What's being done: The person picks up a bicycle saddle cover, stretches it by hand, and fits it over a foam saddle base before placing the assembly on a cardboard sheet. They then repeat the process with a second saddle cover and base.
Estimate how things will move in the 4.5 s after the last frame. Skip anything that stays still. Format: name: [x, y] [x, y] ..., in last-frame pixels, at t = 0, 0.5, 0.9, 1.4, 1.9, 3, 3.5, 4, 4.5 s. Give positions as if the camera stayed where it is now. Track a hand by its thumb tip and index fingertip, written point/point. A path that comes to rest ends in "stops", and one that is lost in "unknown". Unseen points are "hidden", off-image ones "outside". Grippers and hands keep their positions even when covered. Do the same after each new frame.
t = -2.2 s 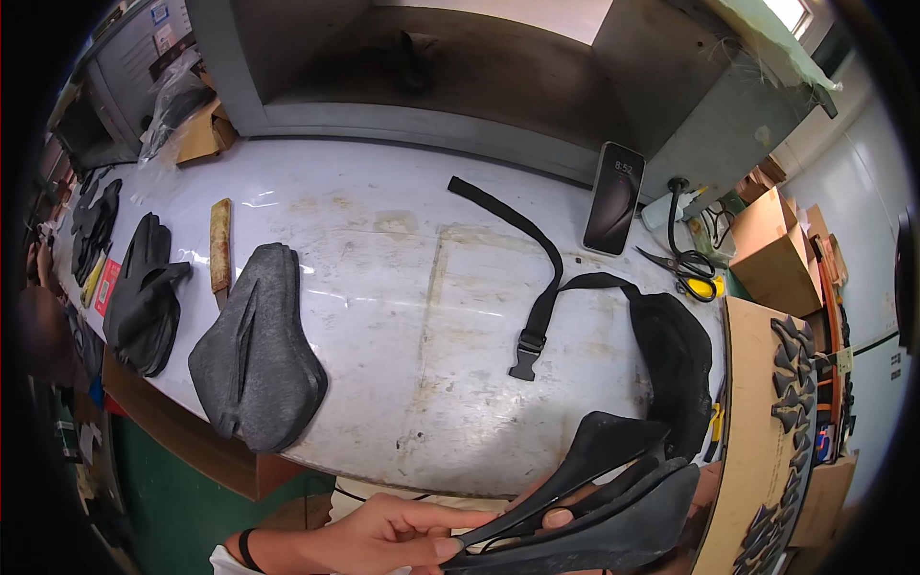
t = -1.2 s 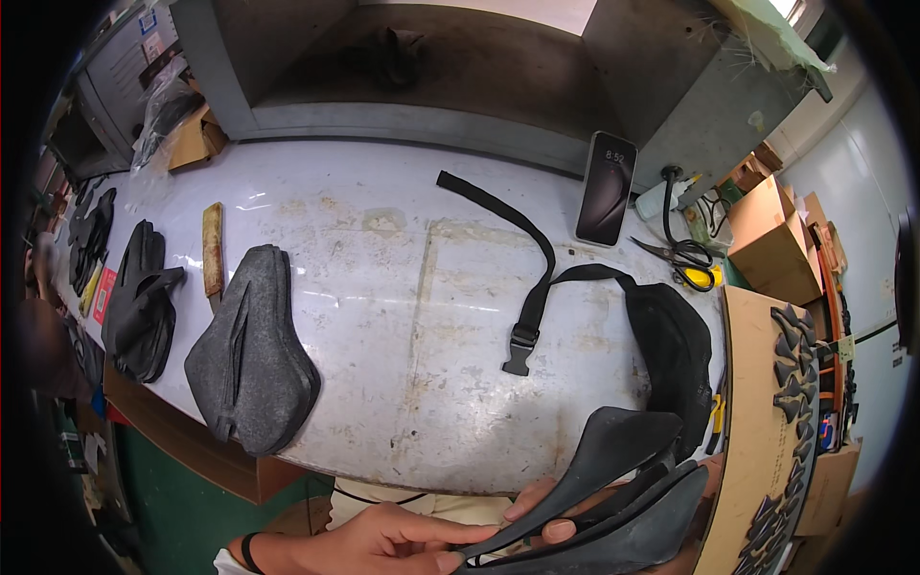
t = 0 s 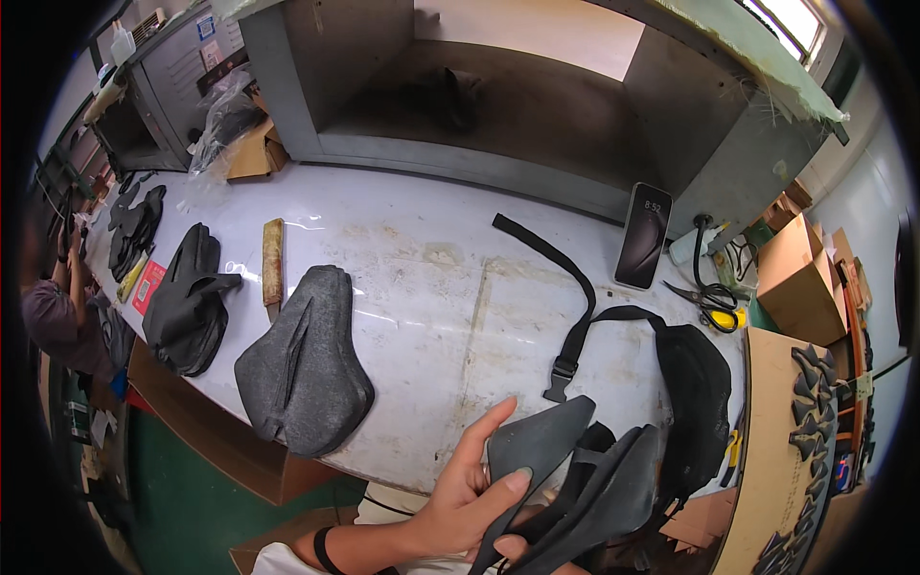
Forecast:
black saddle cover: [586, 463] [592, 487] [571, 480] [574, 515] [581, 473] [582, 499] [576, 561] [584, 563] [586, 563]
dark grey foam saddle base: [568, 474] [574, 492] [553, 492] [552, 507] [553, 475] [552, 487] [521, 522] stops
left hand: [522, 477]/[499, 409] [519, 489]/[502, 420] [511, 498]/[513, 429] [484, 491]/[482, 431] [515, 492]/[485, 408] [509, 483]/[500, 420] [509, 525]/[535, 469] [510, 532]/[540, 482] [508, 547]/[538, 472]
right hand: [523, 518]/[505, 488] [525, 506]/[502, 482] [527, 501]/[502, 479] [533, 503]/[498, 485] [523, 520]/[531, 496] [536, 544]/[545, 513] [543, 537]/[557, 528] [537, 542]/[552, 531] [540, 532]/[544, 529]

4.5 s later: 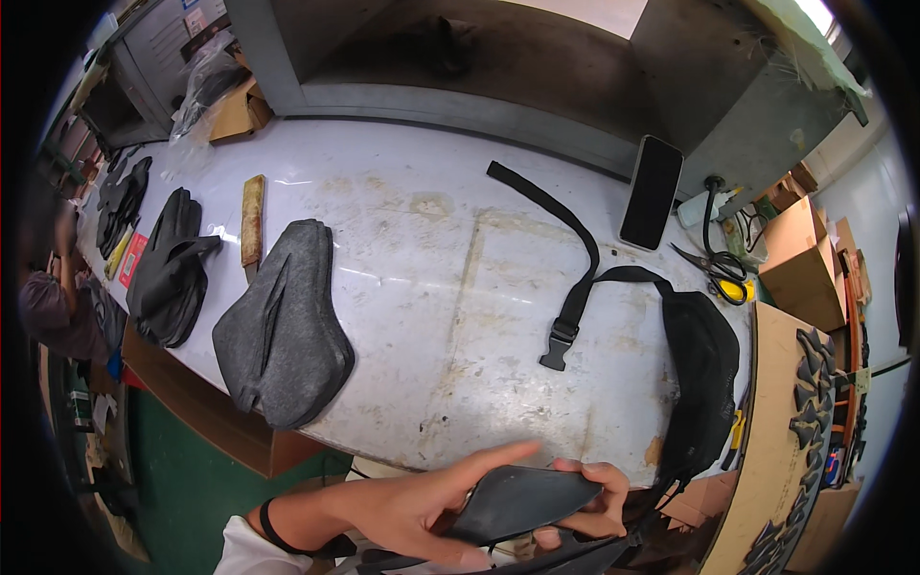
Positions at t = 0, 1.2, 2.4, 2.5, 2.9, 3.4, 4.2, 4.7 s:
black saddle cover: [582, 555] hidden [528, 433] [554, 457] [529, 481] [546, 506] [545, 518] [546, 534]
dark grey foam saddle base: [520, 510] [500, 539] [524, 456] [540, 451] [522, 477] [514, 494] [525, 531] [518, 540]
left hand: [497, 537]/[533, 452] [472, 546]/[518, 504] [490, 487]/[431, 358] [490, 482]/[418, 347] [450, 505]/[440, 455] [430, 511]/[457, 436] [495, 530]/[534, 456] [489, 536]/[539, 506]
right hand: [534, 519]/[538, 515] [512, 564]/[539, 548] [595, 498]/[572, 492] [574, 505]/[565, 496] [557, 506]/[547, 506] [565, 459]/[535, 450] [570, 497]/[529, 497] [566, 488]/[555, 518]

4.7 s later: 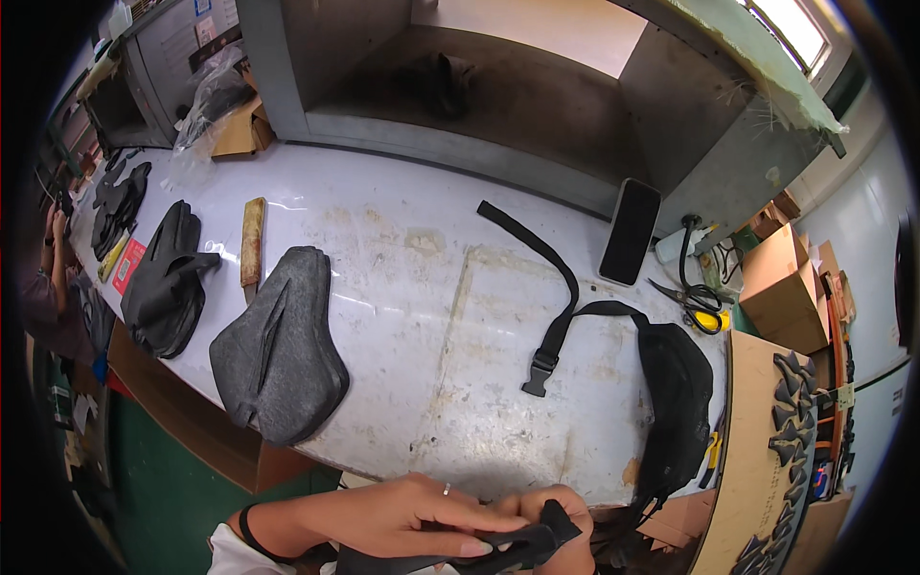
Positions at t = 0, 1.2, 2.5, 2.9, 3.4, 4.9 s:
black saddle cover: [529, 543] [546, 534] [531, 560] [503, 533] [500, 544] [517, 546]
dark grey foam saddle base: [503, 549] [518, 548] [529, 526] [512, 521] [516, 524] [523, 499]
left hand: [477, 544]/[522, 517] [476, 552]/[522, 513] [468, 553]/[501, 504] [464, 535]/[486, 494] [470, 545]/[497, 507] [484, 533]/[489, 473]
right hand: [546, 502]/[536, 531] [543, 521]/[542, 515] [507, 542]/[513, 525] [470, 549]/[449, 513] [481, 547]/[457, 519] [514, 495]/[538, 433]

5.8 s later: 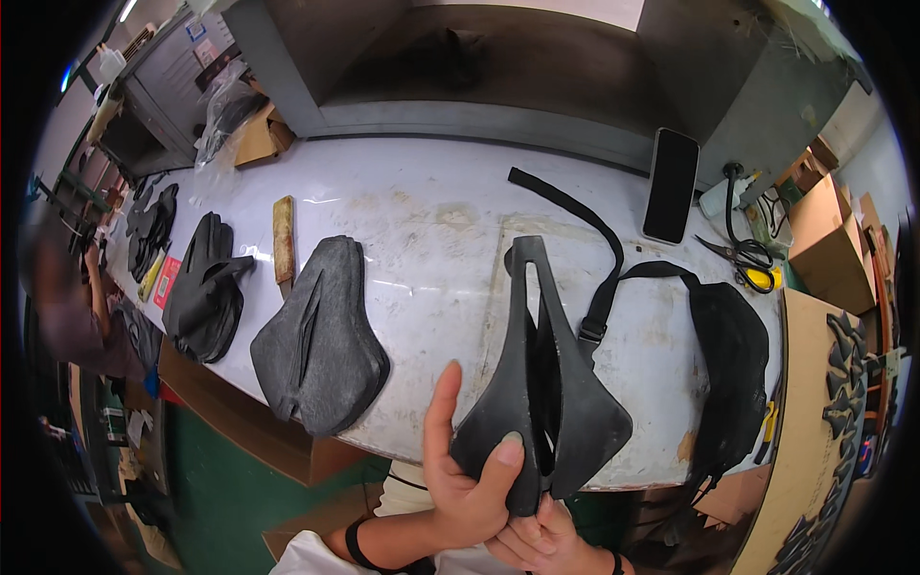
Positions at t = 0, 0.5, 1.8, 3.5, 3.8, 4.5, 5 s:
black saddle cover: [543, 388] [568, 378] [544, 380] [452, 474] [457, 465] [464, 456] [503, 479]
left hand: [515, 442]/[461, 370] [528, 456]/[486, 379] [519, 451]/[497, 387] [513, 523]/[522, 442] [504, 526]/[508, 499] unknown
right hand: [545, 484]/[532, 527] [552, 495]/[544, 543] [621, 496]/[615, 451] [524, 479]/[527, 484] [523, 470]/[523, 481] [517, 515]/[489, 515] [543, 483]/[545, 478]

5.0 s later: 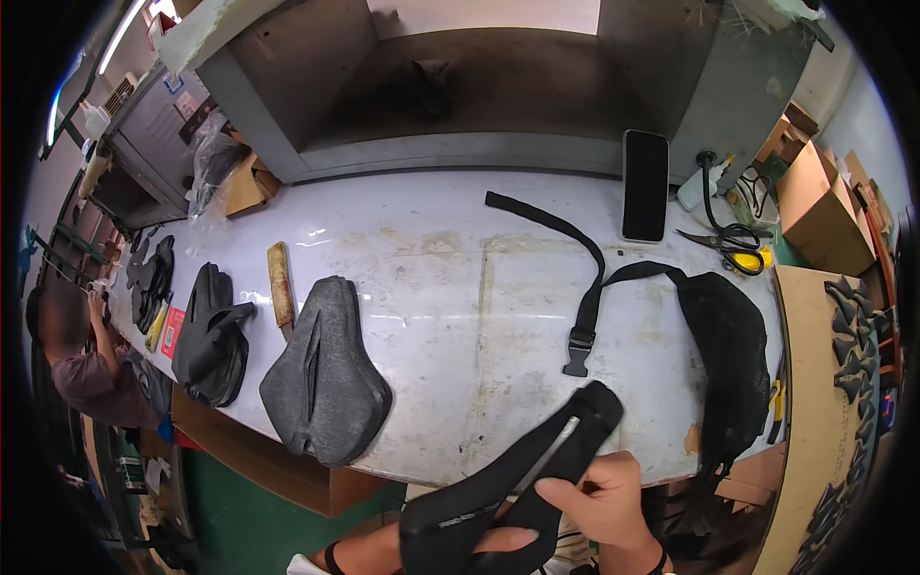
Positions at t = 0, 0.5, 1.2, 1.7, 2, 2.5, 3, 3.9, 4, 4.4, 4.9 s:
black saddle cover: [510, 489] [537, 502] [460, 513] [482, 514] [507, 509] [494, 518] [479, 527] [456, 493] [445, 485] [462, 503] [497, 451]
right hand: [549, 489]/[552, 485] [569, 528]/[538, 529] [516, 487]/[545, 495] [542, 466]/[546, 486] [550, 460]/[555, 469] [556, 458]/[555, 476] [526, 462]/[531, 474] [565, 448]/[551, 472] [551, 476]/[540, 496] [532, 524]/[518, 538] [540, 504]/[536, 497]

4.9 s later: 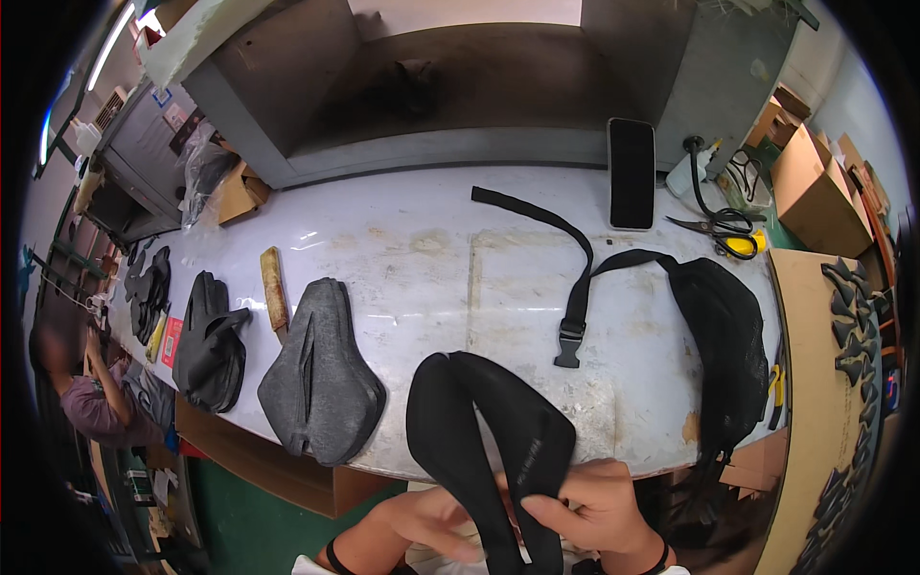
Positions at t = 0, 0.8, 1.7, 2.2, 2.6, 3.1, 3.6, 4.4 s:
black saddle cover: [489, 446] [422, 454] [510, 528] [513, 518] [498, 533] [482, 530] [491, 105] [497, 59]
black covered saddle pad: [413, 89] [413, 89] [413, 89] [413, 89] [413, 89] [413, 89] [413, 89] [412, 117]
left hand: [475, 523]/[526, 489] [479, 489]/[481, 450] [494, 466]/[492, 480] [520, 470]/[517, 468] [519, 454]/[527, 462] [517, 460]/[527, 454] [398, 463]/[387, 448] [429, 450]/[420, 451]
right hand: [533, 498]/[530, 491] [522, 493]/[546, 473] [514, 472]/[536, 436] [532, 471]/[556, 443] [534, 471]/[552, 487] [539, 464]/[537, 463] [521, 143]/[515, 110] [419, 145]/[409, 123]

